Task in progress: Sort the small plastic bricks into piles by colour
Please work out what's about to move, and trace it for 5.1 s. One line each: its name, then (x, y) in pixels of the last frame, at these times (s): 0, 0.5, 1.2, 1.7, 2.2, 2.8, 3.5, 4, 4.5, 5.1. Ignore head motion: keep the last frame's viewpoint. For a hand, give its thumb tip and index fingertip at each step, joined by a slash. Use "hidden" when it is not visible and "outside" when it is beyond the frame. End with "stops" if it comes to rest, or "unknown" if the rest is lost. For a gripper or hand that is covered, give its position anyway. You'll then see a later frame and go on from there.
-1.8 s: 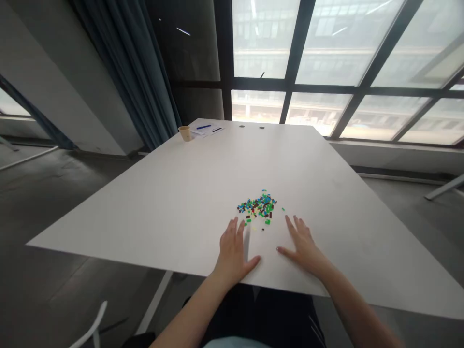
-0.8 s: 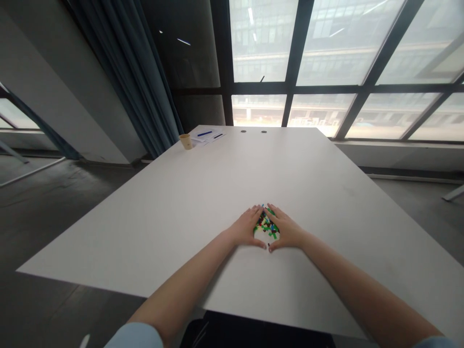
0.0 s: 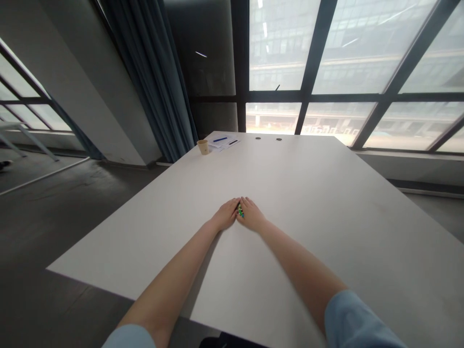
pile of mixed-colour bricks: (240, 211) (241, 206) (245, 208) (250, 209) stops
left hand: (238, 211)/(242, 201) (240, 214)/(236, 195) (241, 199)/(245, 194) (232, 205)/(234, 198) (296, 295)/(286, 262) (252, 234)/(253, 226) (232, 220)/(234, 218) (233, 222)/(237, 218) (295, 224)/(293, 221) (292, 221)/(292, 219)
right hand: (237, 214)/(239, 200) (251, 195)/(244, 193) (247, 203)/(240, 196) (288, 216)/(281, 208) (315, 294)/(315, 268) (312, 270)/(309, 258) (304, 226)/(298, 229) (303, 226)/(299, 230) (298, 225)/(296, 222) (299, 222)/(297, 222)

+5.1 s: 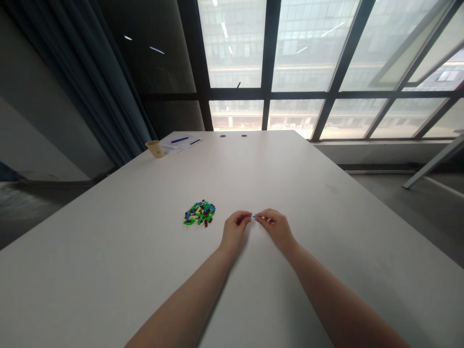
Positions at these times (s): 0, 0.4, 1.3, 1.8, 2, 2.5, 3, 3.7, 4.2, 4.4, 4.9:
small blue brick: (254, 217) (255, 207) (244, 204) stops
small blue brick: hidden hidden hidden hidden hidden (246, 214) (257, 223) (265, 203) (263, 201) (264, 199) (246, 201)
left hand: (250, 218)/(251, 215) (221, 208)/(227, 204) (212, 209)/(213, 210) (211, 208)/(214, 210) (212, 208)/(213, 211) (246, 214)/(245, 214) (257, 221)/(256, 224) (211, 200)/(210, 199) (207, 203)/(211, 201) (213, 206)/(216, 204) (211, 207)/(215, 204)
right hand: (256, 218)/(255, 218) (257, 207)/(255, 208) (268, 217)/(262, 216) (265, 221)/(259, 221) (265, 221)/(259, 221) (265, 220)/(258, 218) (265, 223)/(257, 220) (268, 203)/(266, 203) (270, 203)/(265, 200) (269, 202)/(262, 201) (249, 203)/(244, 199)

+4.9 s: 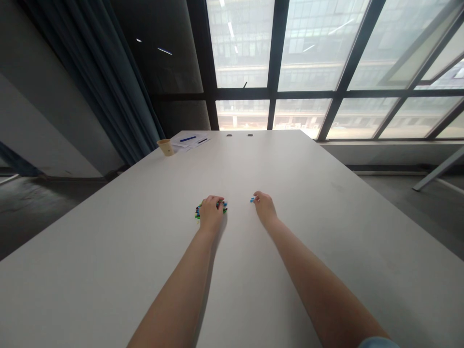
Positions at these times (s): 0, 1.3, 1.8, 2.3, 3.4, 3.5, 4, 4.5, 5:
small blue brick: hidden hidden hidden (260, 219) (254, 203) stops
left hand: (220, 203)/(224, 200) (222, 206)/(226, 207) (246, 208)/(247, 206) (257, 213)/(262, 218) (220, 207)/(223, 206) (223, 209)/(225, 210) (248, 207)/(246, 208) (261, 216)/(258, 213) (263, 216)/(259, 213)
right hand: (256, 200)/(251, 197) (272, 214)/(267, 211) (269, 214)/(264, 211) (267, 221)/(262, 215) (261, 203)/(259, 200) (264, 208)/(261, 204) (268, 215)/(263, 214) stops

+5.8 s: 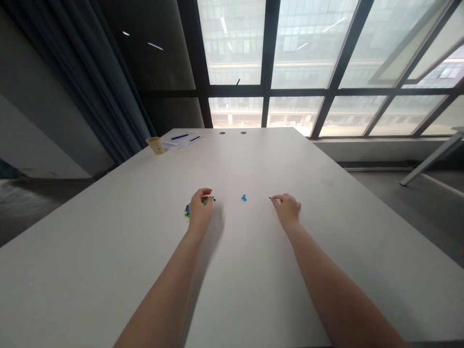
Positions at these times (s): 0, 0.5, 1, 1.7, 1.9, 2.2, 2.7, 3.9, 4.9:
small brown brick: hidden hidden hidden hidden hidden (249, 209) (252, 209) (269, 198) (268, 198)
left hand: (211, 197)/(212, 191) (204, 200)/(209, 196) (214, 202)/(216, 203) (216, 201)/(219, 200) (232, 201)/(232, 199) (252, 212)/(250, 206) (242, 206)/(240, 207) (207, 213)/(212, 209) (246, 212)/(245, 202)
right hand: (274, 197)/(272, 199) (272, 202)/(271, 202) (272, 198)/(271, 201) (274, 196)/(272, 195) (271, 201)/(269, 199) (253, 213)/(249, 205) (252, 213)/(251, 210) (273, 201)/(270, 200) (256, 211)/(252, 207)

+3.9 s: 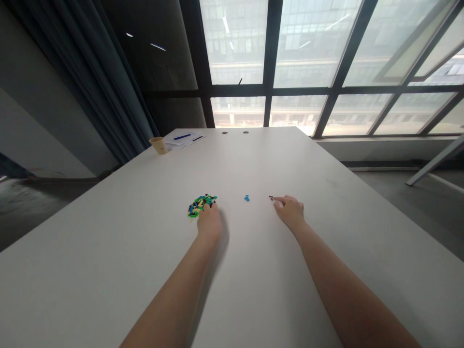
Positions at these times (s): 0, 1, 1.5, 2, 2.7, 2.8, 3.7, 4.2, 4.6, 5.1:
long brown brick: hidden (243, 214) (253, 211) (258, 206) (273, 201) stops
brown brick: hidden hidden hidden hidden hidden hidden (250, 208) (254, 211) (256, 210) (275, 200)
left hand: (210, 214)/(215, 209) (250, 213)/(248, 203) (252, 213)/(248, 203) (236, 208)/(238, 203) (218, 215)/(221, 214) (217, 215)/(221, 215) (247, 210)/(247, 200) (250, 214)/(253, 205) (250, 212)/(252, 211) (221, 209)/(226, 206)
right hand: (277, 202)/(273, 200) (260, 212)/(256, 207) (256, 215)/(253, 210) (264, 208)/(261, 203) (278, 204)/(275, 205) (277, 206)/(274, 204) (259, 213)/(256, 207) (258, 213)/(254, 210) (260, 212)/(257, 210) (280, 201)/(278, 200)

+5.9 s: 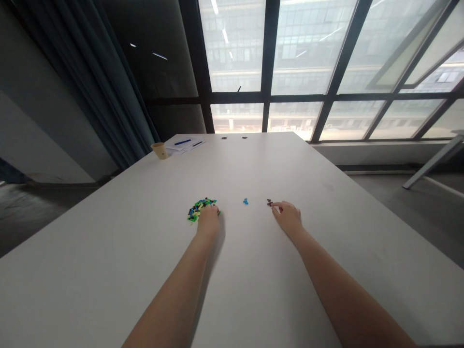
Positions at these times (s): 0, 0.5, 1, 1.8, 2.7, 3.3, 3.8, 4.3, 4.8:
small green brick: hidden hidden hidden hidden hidden hidden (248, 210) (250, 213) (249, 221)
left hand: (214, 214)/(219, 215) (236, 209)/(235, 202) (247, 212)/(243, 202) (226, 206)/(228, 204) (212, 216)/(217, 216) (243, 211)/(243, 210) (246, 212)/(249, 213) (223, 201)/(224, 201) (219, 212)/(219, 213)
right hand: (274, 208)/(271, 206) (271, 208)/(267, 207) (253, 215)/(251, 210) (256, 211)/(255, 209) (254, 217)/(254, 213) (253, 215)/(251, 211) (252, 214)/(249, 211) (253, 214)/(251, 212) (251, 223)/(249, 223)

